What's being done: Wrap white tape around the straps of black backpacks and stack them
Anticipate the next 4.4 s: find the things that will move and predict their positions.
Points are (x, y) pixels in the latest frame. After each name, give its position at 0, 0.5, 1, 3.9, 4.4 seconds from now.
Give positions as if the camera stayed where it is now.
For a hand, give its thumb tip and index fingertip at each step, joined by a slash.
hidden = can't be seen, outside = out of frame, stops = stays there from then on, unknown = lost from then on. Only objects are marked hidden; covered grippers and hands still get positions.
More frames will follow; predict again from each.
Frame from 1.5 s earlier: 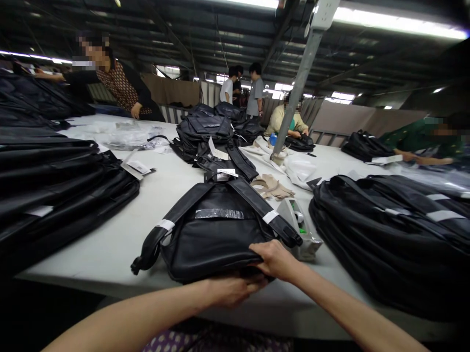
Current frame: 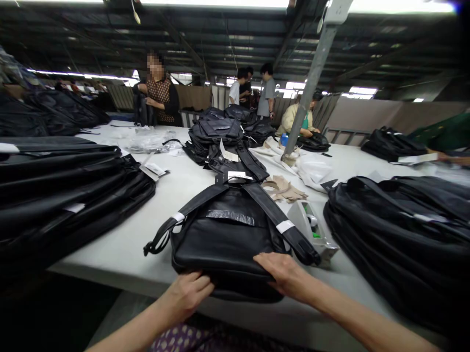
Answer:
black backpack: (229, 240) (227, 234) (229, 231) (235, 199) (237, 203)
left hand: (206, 288)/(219, 283) (238, 314)/(249, 285) (256, 310)/(268, 292) (234, 189)/(233, 191) (233, 187)/(234, 187)
right hand: (272, 277)/(254, 259) (271, 279)/(250, 257) (277, 268)/(254, 255) (251, 191)/(250, 191) (252, 191)/(253, 195)

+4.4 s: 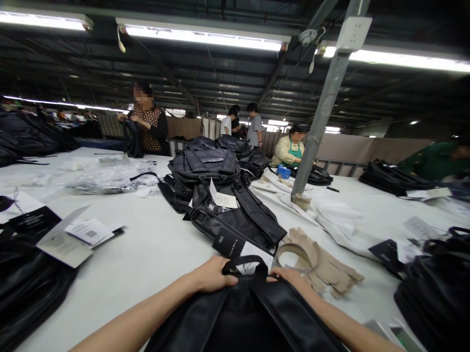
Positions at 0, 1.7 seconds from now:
left hand: (235, 282)/(236, 278) (221, 258)/(222, 275)
right hand: (269, 278)/(269, 283) (267, 253)/(277, 278)

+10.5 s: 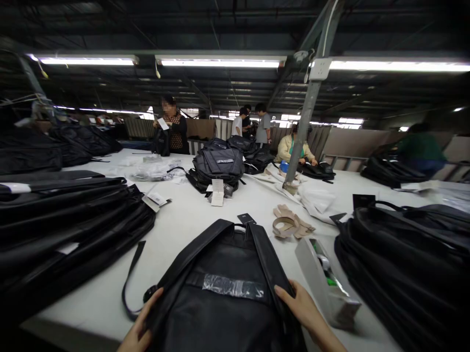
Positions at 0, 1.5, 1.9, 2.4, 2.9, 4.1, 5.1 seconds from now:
black backpack: (224, 298) (246, 259) (234, 311) (233, 301) (235, 294) (221, 299) (206, 268)
right hand: (278, 286)/(280, 281) (293, 269)/(275, 273) (281, 310)/(280, 329) (276, 322)/(266, 328) (267, 212)/(264, 214) (290, 308)/(299, 316) (295, 233)/(290, 228)

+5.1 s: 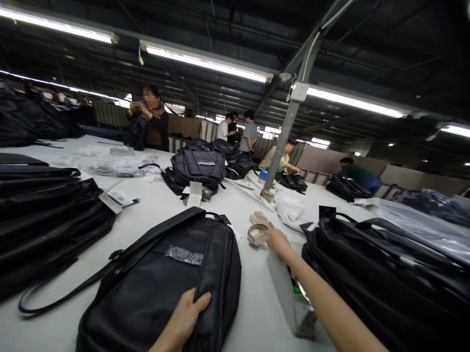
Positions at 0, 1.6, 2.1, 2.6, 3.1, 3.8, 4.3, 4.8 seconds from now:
black backpack: (169, 284) (174, 298) (174, 301) (170, 303) (171, 296) (172, 299) (169, 300) (167, 299)
white paper strip: (258, 233) (264, 271) outside (232, 337) (222, 306) (217, 281) (201, 291) (204, 301)
right hand: (269, 242)/(264, 237) (266, 277)/(261, 275) (221, 330)/(230, 336) (205, 302)/(201, 305) (214, 306)/(218, 309) (220, 293)/(218, 293) (204, 285)/(204, 289) (194, 295)/(195, 297)

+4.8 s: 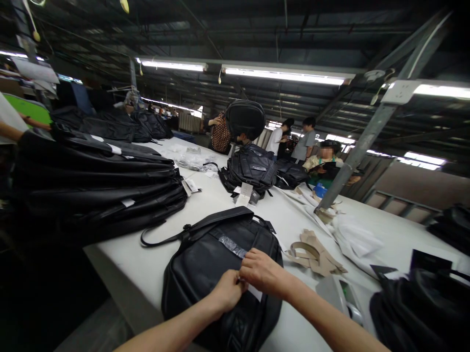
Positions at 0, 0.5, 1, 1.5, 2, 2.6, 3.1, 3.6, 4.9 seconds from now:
black backpack: (222, 272) (225, 273) (222, 265) (223, 263) (222, 266) (221, 272) (218, 272) (221, 268) (249, 284)
piece of clear tape: hidden hidden hidden hidden outside (280, 301) (250, 287) hidden hidden
left hand: (248, 286)/(245, 289) (248, 278)/(253, 286) (254, 277)/(252, 289) (256, 279)/(253, 288) (255, 279)/(253, 289) (251, 280)/(248, 294) (250, 278)/(248, 294) (255, 276)/(259, 287) (233, 208)/(234, 206)
right hand: (244, 279)/(244, 282) (258, 295)/(240, 280) (389, 336)/(386, 351) outside outside (287, 306)/(287, 320) (256, 287)/(259, 298) (262, 276)/(263, 273) (268, 240)/(257, 242)

